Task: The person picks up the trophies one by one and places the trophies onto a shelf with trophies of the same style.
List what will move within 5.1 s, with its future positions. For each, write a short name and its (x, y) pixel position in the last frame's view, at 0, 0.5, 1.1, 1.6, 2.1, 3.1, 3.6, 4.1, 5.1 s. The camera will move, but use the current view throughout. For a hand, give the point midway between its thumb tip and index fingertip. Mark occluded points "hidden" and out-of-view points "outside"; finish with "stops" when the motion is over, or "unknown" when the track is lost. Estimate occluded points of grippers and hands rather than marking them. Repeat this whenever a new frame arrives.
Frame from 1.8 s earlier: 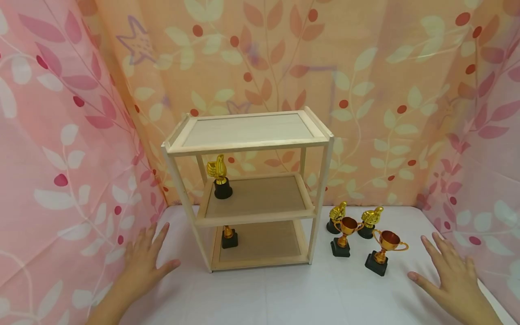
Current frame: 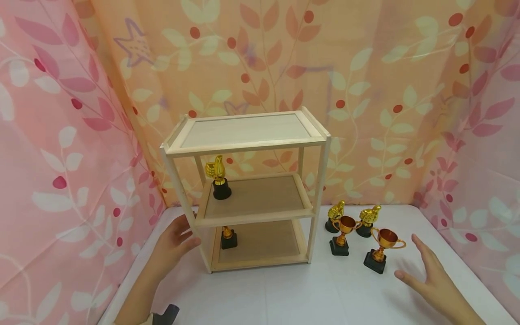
gold two-handled cup trophy: (381, 247) (381, 247) (381, 247) (381, 247) (381, 248) (382, 245) (387, 242) (386, 236) (361, 229)
right hand: (406, 254) (403, 255) (398, 256) (388, 258) (383, 261) (382, 260) (385, 254) (385, 249) (359, 244)

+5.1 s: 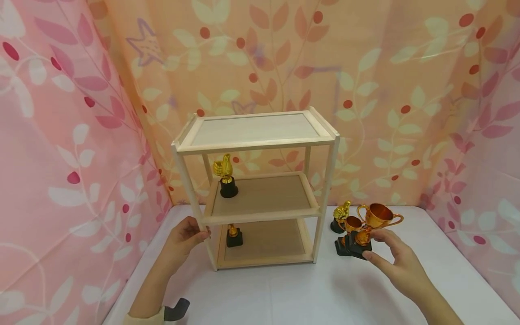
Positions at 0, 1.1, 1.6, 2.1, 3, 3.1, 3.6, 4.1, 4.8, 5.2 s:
gold two-handled cup trophy: (368, 229) (314, 248) (295, 256) (283, 252) (273, 241) (271, 240) (265, 234) (260, 233) (259, 230) (258, 229)
right hand: (366, 244) (314, 262) (296, 267) (285, 261) (274, 251) (273, 249) (267, 242) (262, 240) (261, 236) (259, 234)

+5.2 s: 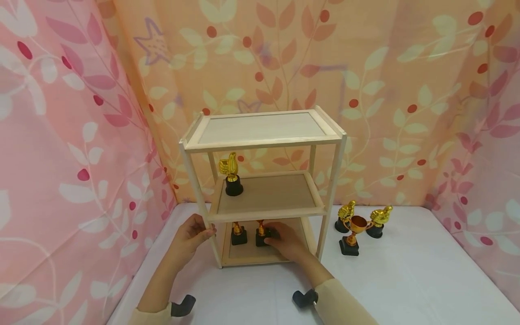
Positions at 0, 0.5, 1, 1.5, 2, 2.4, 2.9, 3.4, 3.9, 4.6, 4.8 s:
right hand: (264, 233) (263, 233) (263, 233) (266, 233) (272, 234) (274, 241) (284, 254) (322, 233) (352, 215) (362, 214) (364, 216)

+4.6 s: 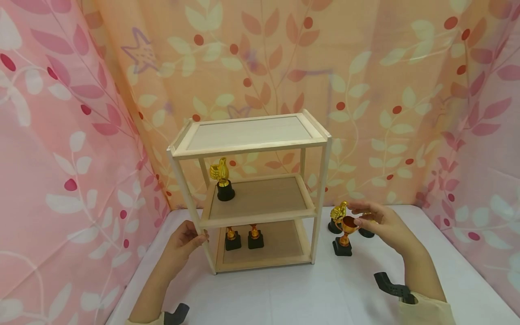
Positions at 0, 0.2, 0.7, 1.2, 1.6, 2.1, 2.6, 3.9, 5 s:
gold two-handled cup trophy: (345, 235) (345, 235) (345, 235) (345, 235) (345, 235) (345, 235) (345, 235) (347, 224) (366, 190)
right hand: (352, 214) (354, 216) (354, 223) (353, 232) (352, 240) (349, 243) (348, 246) (349, 235) (363, 205)

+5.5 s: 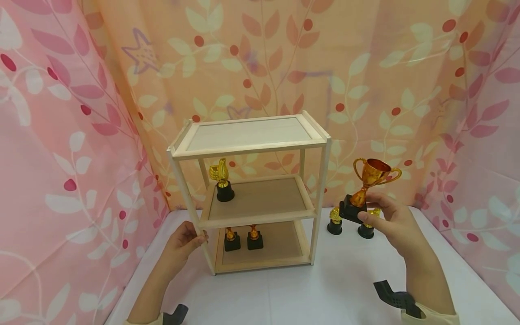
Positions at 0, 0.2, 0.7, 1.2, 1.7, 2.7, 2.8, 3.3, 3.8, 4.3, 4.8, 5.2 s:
gold two-handled cup trophy: (364, 190) (361, 191) (346, 198) (325, 207) (305, 219) (275, 240) (274, 241) (269, 247) (266, 251) (269, 246) (275, 239) (276, 237)
right hand: (361, 206) (359, 208) (344, 217) (326, 226) (306, 235) (278, 253) (277, 254) (273, 256) (270, 259) (271, 255) (277, 247) (279, 245)

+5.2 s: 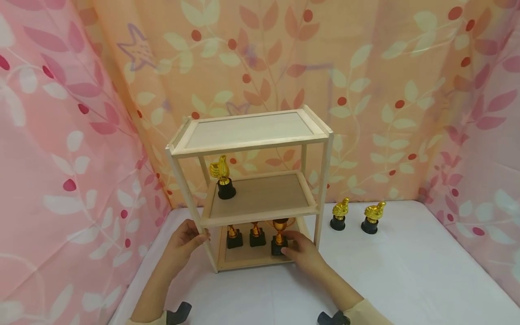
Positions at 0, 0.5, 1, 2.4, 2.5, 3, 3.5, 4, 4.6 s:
right hand: (281, 242) (282, 239) (282, 235) (282, 232) (283, 232) (285, 232) (283, 239) (294, 234) (352, 200)

